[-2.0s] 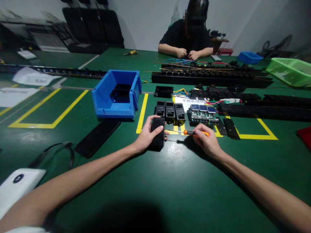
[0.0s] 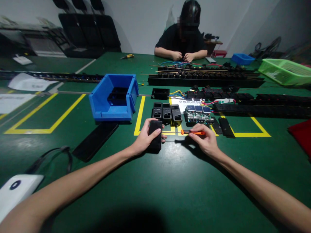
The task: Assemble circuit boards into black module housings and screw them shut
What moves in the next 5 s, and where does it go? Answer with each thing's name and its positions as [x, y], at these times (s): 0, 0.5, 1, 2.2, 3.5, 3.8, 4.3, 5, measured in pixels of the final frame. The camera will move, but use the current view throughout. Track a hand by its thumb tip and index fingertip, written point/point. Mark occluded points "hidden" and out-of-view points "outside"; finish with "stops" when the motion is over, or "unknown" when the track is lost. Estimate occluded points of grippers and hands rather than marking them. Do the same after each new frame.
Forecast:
right hand: [190, 135]/[192, 133] [194, 127]/[191, 130] [190, 134]/[192, 130] [190, 130]/[189, 131] [190, 132]/[195, 128] stops

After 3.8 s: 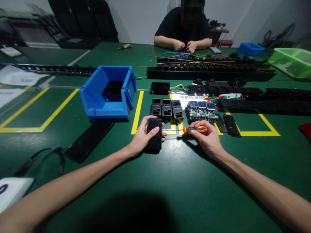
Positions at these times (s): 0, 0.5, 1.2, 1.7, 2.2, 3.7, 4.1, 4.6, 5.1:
right hand: [191, 132]/[195, 129] [191, 132]/[195, 128] [190, 132]/[194, 129] [193, 131]/[198, 126] [193, 132]/[199, 126] [195, 128]/[197, 126] [194, 131]/[201, 124] stops

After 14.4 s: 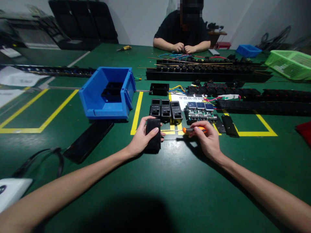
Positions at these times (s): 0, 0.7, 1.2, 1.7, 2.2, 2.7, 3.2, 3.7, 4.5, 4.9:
black module housing: [153, 136] [153, 136] [153, 135] [153, 139] [152, 139] [152, 139] [156, 138] [161, 138] stops
orange-handled screwdriver: [190, 129] [191, 130] [192, 129] [183, 113] [159, 107] [178, 123] [191, 141] [200, 150] stops
left hand: [159, 128]/[155, 120] [159, 128]/[155, 119] [158, 128]/[154, 119] [160, 133]/[156, 123] [159, 133]/[157, 123] [159, 133]/[156, 122] [161, 142]/[158, 122] [163, 150]/[161, 127] [164, 151]/[161, 127] [164, 153]/[163, 129]
right hand: [194, 128]/[194, 127] [193, 131]/[197, 128] [194, 130]/[198, 127] [186, 114]/[191, 112] [166, 108]/[166, 106] [182, 124]/[186, 122] [191, 146]/[193, 140] [165, 149]/[166, 135] [168, 149]/[168, 135] [167, 151]/[167, 138]

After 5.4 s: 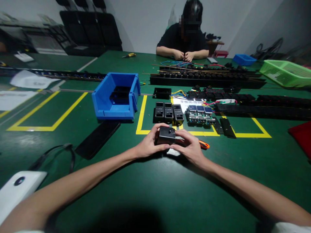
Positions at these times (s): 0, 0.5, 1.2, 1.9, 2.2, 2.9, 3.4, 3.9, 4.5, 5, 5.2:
black module housing: [167, 137] [165, 137] [150, 131] [148, 124] [149, 121] [149, 119] hidden hidden hidden hidden hidden
left hand: [169, 148]/[167, 127] [171, 146]/[167, 125] [155, 137]/[151, 122] [153, 125]/[146, 114] [154, 115]/[149, 108] [154, 109]/[149, 103] [157, 104]/[151, 100] [164, 122]/[166, 99] [166, 122]/[168, 103] [166, 127]/[169, 101] [167, 132]/[172, 104]
right hand: [171, 147]/[172, 135] [173, 140]/[174, 127] [148, 112]/[148, 111] [150, 107]/[149, 104] [197, 106]/[196, 104] [240, 127]/[239, 127] [229, 119]/[226, 115] [181, 126]/[179, 106] [172, 123]/[169, 103] [177, 121]/[176, 103] [187, 115]/[184, 105]

